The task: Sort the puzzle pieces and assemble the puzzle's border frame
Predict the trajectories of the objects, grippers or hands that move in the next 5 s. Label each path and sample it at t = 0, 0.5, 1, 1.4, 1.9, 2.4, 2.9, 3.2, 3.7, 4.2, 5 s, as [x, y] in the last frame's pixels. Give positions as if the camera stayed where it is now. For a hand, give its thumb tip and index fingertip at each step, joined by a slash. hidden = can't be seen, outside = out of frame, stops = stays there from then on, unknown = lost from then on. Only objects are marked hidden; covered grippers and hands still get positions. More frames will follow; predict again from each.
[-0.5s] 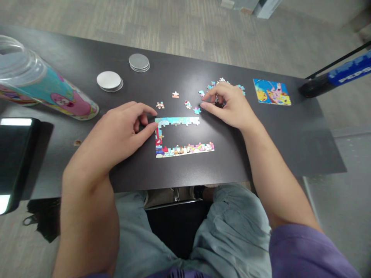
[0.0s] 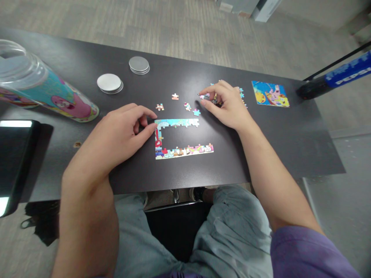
light blue puzzle edge piece: [197, 113] [197, 113] [197, 113] [197, 113] [200, 114] [205, 119] [202, 122] stops
blue and purple puzzle corner piece: [202, 97] [201, 95] [201, 96] [204, 102] stops
right hand: [196, 102]/[198, 97] [201, 100]/[201, 97] [201, 102]/[198, 95] [198, 110]/[196, 104] [198, 113]/[203, 111] [204, 123]/[207, 119] [201, 125]/[204, 120] [200, 126]/[203, 121] [200, 122]/[203, 119] [199, 125]/[202, 121] [204, 109]/[203, 104]

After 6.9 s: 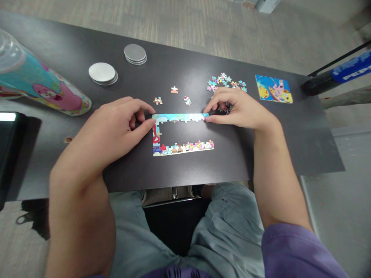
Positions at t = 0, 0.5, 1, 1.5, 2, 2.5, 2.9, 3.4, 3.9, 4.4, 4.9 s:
pink and brown patterned puzzle edge piece: [158, 100] [158, 100] [158, 100] [158, 100] [158, 100] [172, 90] [198, 97] [198, 98] [198, 98] [200, 97] [208, 123]
right hand: [203, 123]/[205, 118] [204, 121]/[206, 118] [202, 114]/[208, 113] [172, 97]/[172, 94] [163, 103]/[161, 99] [174, 96]/[181, 93] [194, 100]/[201, 97] [187, 107]/[187, 101] [197, 102]/[202, 96] [196, 104]/[207, 98] [202, 127]/[212, 124]

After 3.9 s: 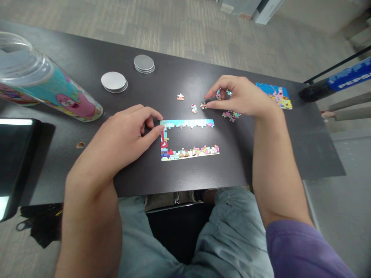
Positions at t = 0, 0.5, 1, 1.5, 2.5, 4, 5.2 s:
pink and brown patterned puzzle edge piece: [203, 105] [206, 104] [214, 129] stops
white, red and teal puzzle edge piece: [194, 108] [194, 108] [194, 108] [194, 108] [194, 108] [213, 136] [214, 135]
right hand: [202, 108]/[206, 103] [202, 110]/[211, 104] [208, 132]/[217, 130] [206, 133]/[213, 124] [198, 115]/[203, 111] [210, 138]/[214, 133] [181, 104]/[186, 98]

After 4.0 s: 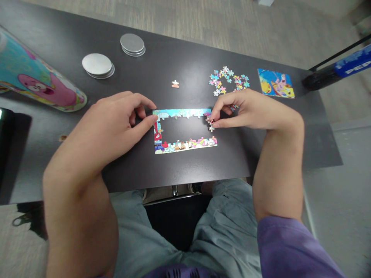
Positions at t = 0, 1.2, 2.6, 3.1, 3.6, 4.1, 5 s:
white and orange puzzle edge piece: [175, 84] [175, 84] [216, 129] [215, 130] [214, 128] [213, 129] [212, 132]
left hand: [153, 117]/[155, 113] [154, 116]/[155, 114] [157, 114]/[153, 109] [157, 114]/[152, 108] [155, 114]/[150, 107] [151, 115]/[151, 108] [159, 113]/[147, 109]
right hand: [208, 129]/[212, 124] [176, 92]/[181, 85] [212, 138]/[217, 120] [210, 138]/[215, 127] [208, 133]/[214, 127] [210, 133]/[213, 130] [209, 127]/[205, 123]

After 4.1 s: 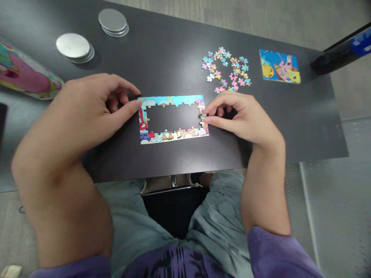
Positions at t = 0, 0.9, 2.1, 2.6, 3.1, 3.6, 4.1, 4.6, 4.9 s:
left hand: [136, 103]/[138, 96] [143, 100]/[135, 97] [142, 101]/[142, 98] [196, 131]/[191, 128] [198, 132]/[194, 130] [177, 113]/[175, 113] [132, 102]/[135, 98] [137, 106]/[137, 101] [134, 103]/[138, 99]
right hand: [201, 122]/[205, 118] [200, 116]/[197, 112] [198, 123]/[200, 116] [202, 140]/[203, 123] [200, 136]/[205, 123] [201, 127]/[204, 120] [208, 117]/[208, 114] [228, 98]/[226, 89] [228, 99]/[225, 93]

